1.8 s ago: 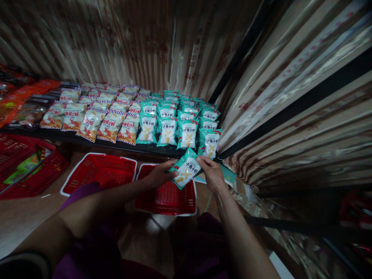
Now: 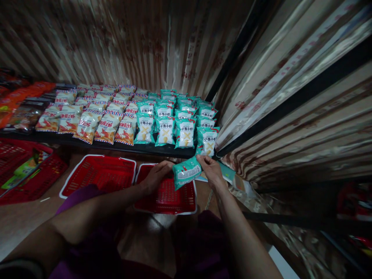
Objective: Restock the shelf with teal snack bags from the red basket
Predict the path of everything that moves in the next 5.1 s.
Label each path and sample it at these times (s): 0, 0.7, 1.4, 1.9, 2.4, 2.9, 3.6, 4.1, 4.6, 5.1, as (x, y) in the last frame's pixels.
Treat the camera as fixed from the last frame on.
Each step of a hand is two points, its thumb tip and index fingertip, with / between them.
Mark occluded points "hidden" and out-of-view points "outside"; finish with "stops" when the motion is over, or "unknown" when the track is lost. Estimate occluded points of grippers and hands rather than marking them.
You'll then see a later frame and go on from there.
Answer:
teal snack bag: (187, 172) (186, 173) (182, 160) (181, 149) (179, 148) (165, 162) (165, 167) (160, 173) (166, 175) (178, 162)
left hand: (173, 164)/(176, 170) (169, 170)/(167, 175) (165, 162)/(162, 167) (164, 159)/(163, 162) (158, 149)/(159, 144) (160, 146)/(159, 147) (160, 147)/(155, 153) (157, 155)/(154, 159) (160, 156)/(155, 162) (166, 156)/(165, 159)
right hand: (198, 156)/(197, 161) (199, 155)/(198, 158) (203, 155)/(203, 156) (202, 155)/(196, 157) (189, 162)/(191, 160) (182, 166)/(181, 165) (183, 169)/(176, 157) (172, 182)/(165, 167) (173, 187)/(169, 165) (186, 170)/(184, 157)

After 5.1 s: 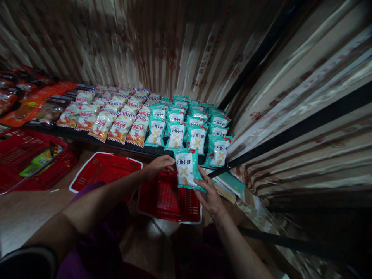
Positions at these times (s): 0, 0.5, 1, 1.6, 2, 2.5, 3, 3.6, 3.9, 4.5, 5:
teal snack bag: (187, 169) (189, 169) (189, 173) (189, 168) (188, 164) (181, 155) (180, 149) (184, 148) (183, 146) (176, 141) (176, 142)
left hand: (176, 161)/(174, 165) (184, 179)/(181, 172) (183, 183)/(180, 177) (181, 174)/(179, 172) (177, 168)/(181, 167) (172, 160)/(174, 156) (172, 155)/(171, 150) (176, 158)/(174, 148) (174, 155)/(172, 145) (167, 151)/(167, 143) (173, 153)/(175, 140)
right hand: (195, 178)/(193, 165) (198, 171)/(194, 163) (199, 165)/(197, 165) (198, 161)/(196, 161) (197, 156)/(196, 156) (189, 158)/(193, 149) (182, 158)/(188, 149) (186, 157)/(192, 149) (183, 156)/(191, 147) (177, 153)/(184, 145) (178, 152)/(183, 145)

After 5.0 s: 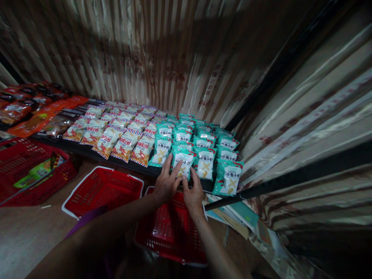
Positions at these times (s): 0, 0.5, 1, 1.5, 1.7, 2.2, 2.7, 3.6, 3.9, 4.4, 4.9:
left hand: (179, 177)/(181, 162) (179, 175)/(179, 159) (180, 175)/(181, 159) (178, 174)/(179, 158) (178, 174)/(178, 157) (178, 173)/(178, 157) (180, 174)/(178, 157) (177, 159)/(177, 150) (179, 155)/(179, 146) (180, 156)/(178, 146) (181, 158)/(175, 146)
right hand: (184, 176)/(190, 167) (191, 177)/(196, 166) (198, 175)/(203, 164) (197, 174)/(204, 164) (197, 174)/(204, 164) (194, 174)/(201, 163) (189, 177)/(197, 164) (186, 174)/(198, 163) stops

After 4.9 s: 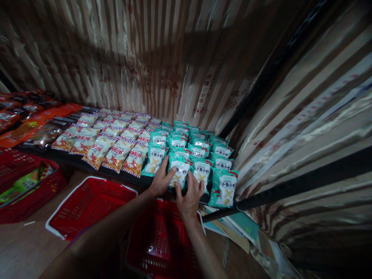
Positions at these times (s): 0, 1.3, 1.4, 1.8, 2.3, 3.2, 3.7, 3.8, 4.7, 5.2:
left hand: (174, 168)/(169, 155) (173, 181)/(167, 163) (173, 182)/(167, 164) (173, 180)/(168, 161) (166, 173)/(170, 162) (173, 180)/(168, 163) (175, 184)/(167, 167) (174, 185)/(166, 167) (173, 182)/(167, 173) (173, 177)/(167, 167)
right hand: (178, 183)/(189, 172) (180, 186)/(188, 173) (179, 186)/(189, 173) (177, 186)/(188, 172) (175, 183)/(190, 171) (178, 184)/(191, 171) (181, 191)/(190, 177) (181, 192)/(190, 178) (191, 156)/(189, 147) (190, 148)/(186, 148)

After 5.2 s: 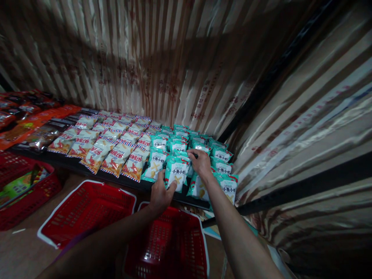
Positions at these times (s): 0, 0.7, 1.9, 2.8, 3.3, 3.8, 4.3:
teal snack bag: (177, 175) (176, 173) (180, 179) (180, 181) (181, 182) stops
left hand: (174, 182)/(168, 171) (174, 182)/(167, 168) (177, 186)/(169, 172) (178, 189)/(169, 174) stops
right hand: (190, 152)/(186, 152) (195, 150)/(192, 147) (196, 185)/(201, 172) (215, 197)/(224, 185) (218, 191)/(227, 180) (216, 193)/(230, 183) (200, 197)/(203, 184)

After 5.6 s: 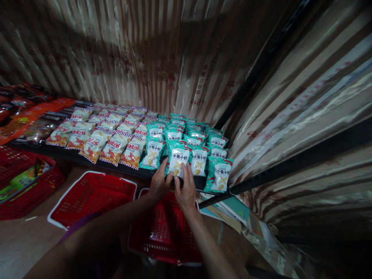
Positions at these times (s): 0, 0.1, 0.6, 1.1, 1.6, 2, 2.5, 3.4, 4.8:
left hand: (171, 172)/(168, 159) (170, 172)/(167, 159) (170, 173)/(168, 161) (170, 170)/(165, 157) (168, 169)/(165, 157) (168, 168)/(165, 156) (161, 163)/(162, 154) (154, 162)/(152, 150) (152, 163)/(151, 150)
right hand: (177, 177)/(183, 164) (176, 177)/(186, 163) (178, 173)/(186, 161) (175, 171)/(184, 159) (174, 170)/(182, 158) (174, 168)/(182, 157) (173, 168)/(182, 156) (173, 166)/(182, 156) (174, 164)/(182, 155)

